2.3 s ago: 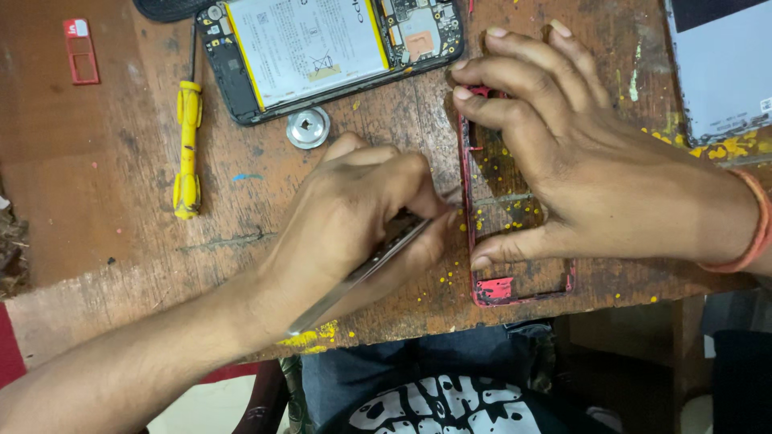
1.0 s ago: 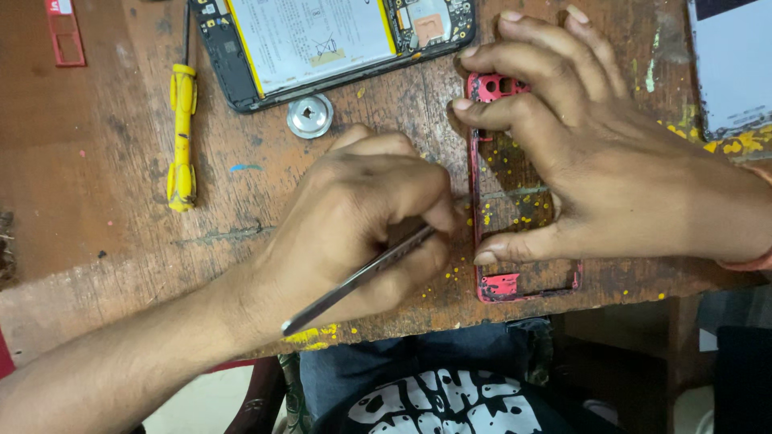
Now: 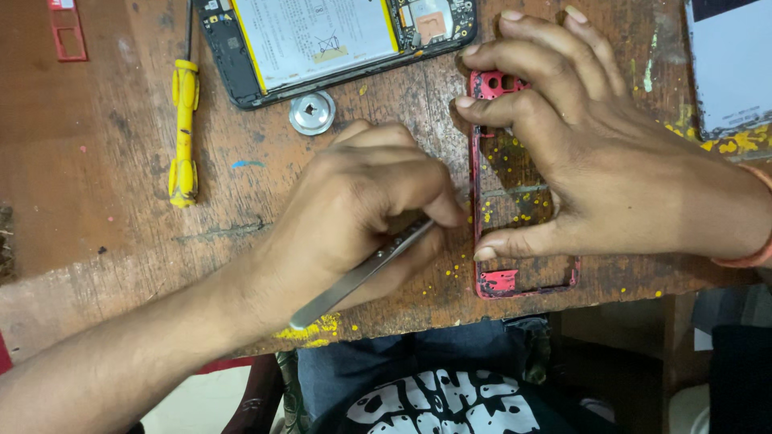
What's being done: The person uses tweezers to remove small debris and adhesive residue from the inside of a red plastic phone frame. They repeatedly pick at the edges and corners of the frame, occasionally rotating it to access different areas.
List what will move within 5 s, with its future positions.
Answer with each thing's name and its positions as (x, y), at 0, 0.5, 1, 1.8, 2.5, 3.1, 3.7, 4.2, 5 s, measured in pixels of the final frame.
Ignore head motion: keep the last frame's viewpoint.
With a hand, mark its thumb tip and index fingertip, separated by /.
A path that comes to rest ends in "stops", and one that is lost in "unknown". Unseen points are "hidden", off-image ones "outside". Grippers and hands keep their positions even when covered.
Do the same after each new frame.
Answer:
metal tweezers: (378, 260) (375, 249) (374, 245) (376, 241) (373, 242) (371, 244) (373, 249) stops
left hand: (435, 229)/(439, 226) (437, 242)/(433, 234) (437, 239)/(434, 231) (440, 229)/(437, 222) (447, 239)/(431, 226) (453, 236)/(430, 226) (444, 232)/(428, 223) (449, 232)/(433, 212) (444, 226)/(433, 208)

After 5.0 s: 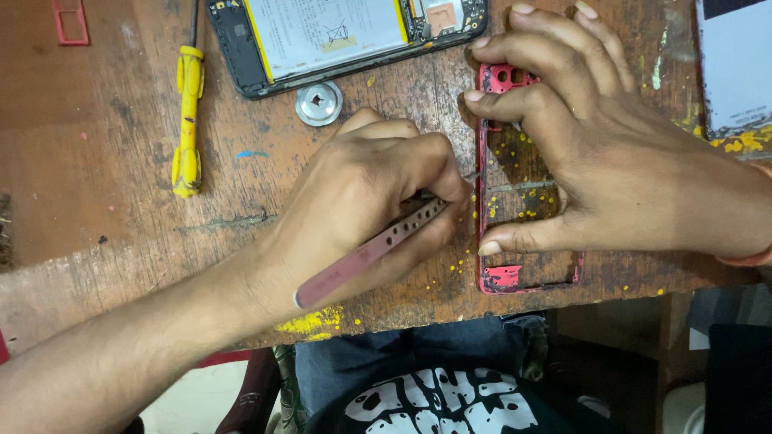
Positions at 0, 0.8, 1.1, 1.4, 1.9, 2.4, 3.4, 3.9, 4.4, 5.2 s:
metal tweezers: (384, 244) (385, 237) (386, 231) (380, 236) (385, 231) (384, 236) (367, 209) (413, 221) (413, 205) (410, 199)
left hand: (452, 219)/(442, 200) (448, 209)/(444, 187) (448, 207)/(441, 187) (446, 209)/(442, 189) (448, 195)/(448, 194) (450, 228)/(439, 215) (458, 173)/(438, 145) (421, 202)/(445, 159) (420, 184)/(449, 144) (416, 179)/(437, 143)
right hand: (492, 246)/(481, 101) (491, 251)/(483, 101) (490, 249)/(482, 102) (492, 249)/(489, 92) (489, 248)/(487, 101) (499, 248)/(490, 109) (498, 197)/(498, 195) (503, 187)/(517, 177) (500, 209)/(469, 187) (516, 197)/(491, 180)

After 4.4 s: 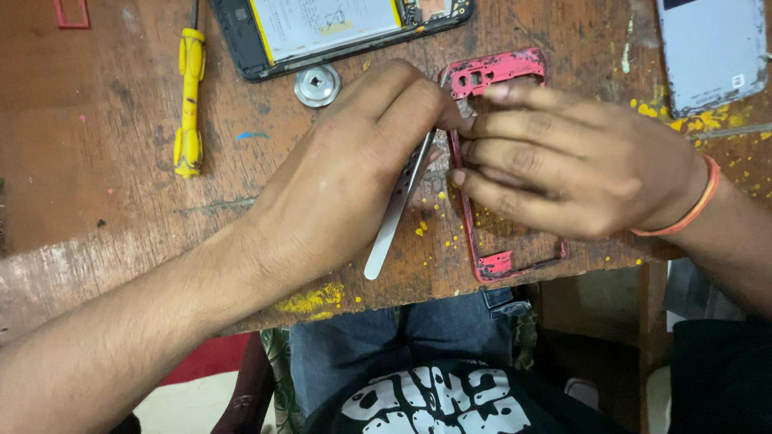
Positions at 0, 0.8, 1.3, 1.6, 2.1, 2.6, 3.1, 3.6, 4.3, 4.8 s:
metal tweezers: (408, 181) (404, 176) (404, 180) (406, 173) (376, 194) (370, 182) (367, 184) (367, 174) (370, 180) (365, 182)
red plastic phone frame: (507, 165) (508, 165) (510, 170) (518, 161) (522, 165) (516, 159) stops
left hand: (414, 163)/(441, 120) (409, 158)/(429, 119) (416, 158)/(439, 116) (449, 140)/(441, 119) (427, 167)/(432, 148) (428, 158)/(407, 140) (430, 156)/(412, 136) (433, 141)/(410, 117) (430, 151)/(411, 131) (429, 155)/(410, 138)
right hand: (489, 188)/(460, 167) (503, 176)/(480, 159) (567, 115)/(578, 94) (591, 129)/(603, 68) (541, 215)/(540, 75) (465, 228)/(467, 59) (471, 228)/(461, 66) (471, 223)/(462, 54) stops

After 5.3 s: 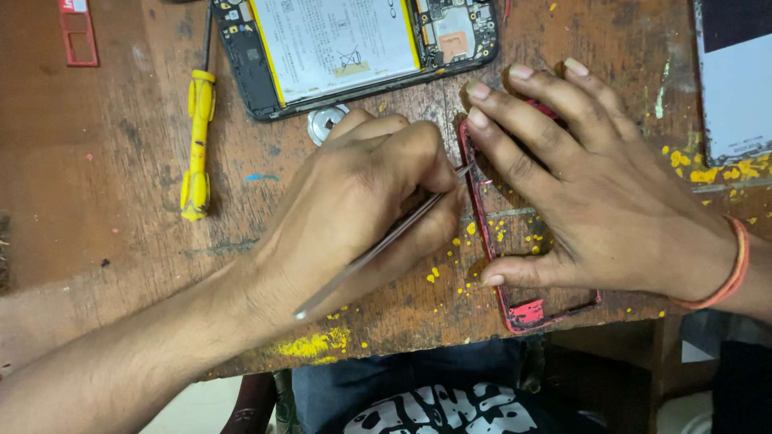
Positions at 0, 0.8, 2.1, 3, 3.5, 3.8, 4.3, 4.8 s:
metal tweezers: (384, 242) (383, 241) (373, 247) (372, 246) (373, 246) (373, 249) (397, 276) (441, 337)
left hand: (444, 208)/(430, 194) (440, 207)/(426, 190) (442, 221)/(418, 205) (438, 203)/(424, 185) (433, 214)/(419, 194) (435, 228)/(418, 220) (490, 270)/(462, 226) (452, 332)/(461, 305)
right hand: (484, 281)/(477, 115) (484, 281)/(471, 115) (484, 288)/(470, 120) (483, 285)/(468, 122) (481, 285)/(466, 122) (482, 288)/(468, 121) (495, 190)/(478, 165) (508, 164)/(475, 144)

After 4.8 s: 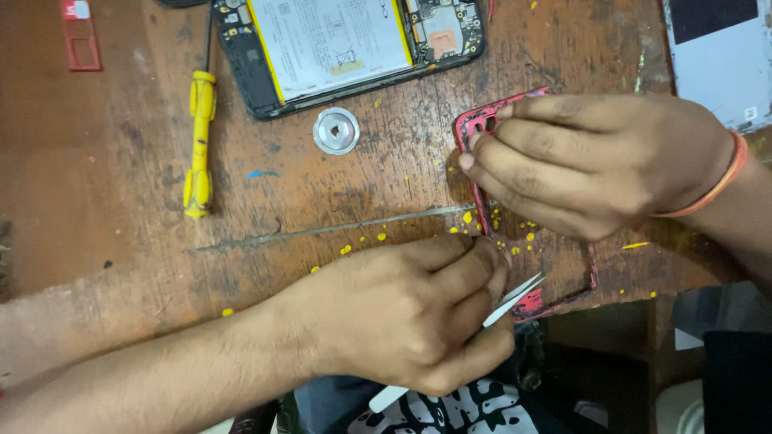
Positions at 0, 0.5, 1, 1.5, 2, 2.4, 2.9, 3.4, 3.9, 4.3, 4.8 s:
metal tweezers: (458, 341) (469, 349) (464, 351) (467, 350) (471, 356) (472, 354) (461, 325) (405, 275) (359, 248) (414, 301) (416, 275)
red plastic phone frame: (528, 205) (519, 202) (516, 208) (521, 201) (526, 210) (507, 231) (511, 230) (495, 243) (579, 240) (580, 205) (574, 210)
left hand: (468, 335)/(476, 308) (484, 345)/(473, 306) (486, 340)/(467, 310) (488, 345)/(476, 303) (486, 354)/(484, 309) (482, 341)/(463, 317) (470, 328)/(494, 288) (459, 222)/(450, 201) (430, 201)/(416, 195) (489, 234)/(474, 235) (471, 224)/(453, 218)
right hand: (510, 167)/(477, 149) (501, 156)/(478, 152) (517, 196)/(500, 161) (673, 50)/(640, 62) (541, 130)/(538, 92) (521, 162)/(522, 136) (524, 162)/(500, 129) (484, 267)/(521, 126) (520, 216)/(489, 154) (527, 238)/(488, 154) (508, 239)/(492, 151)

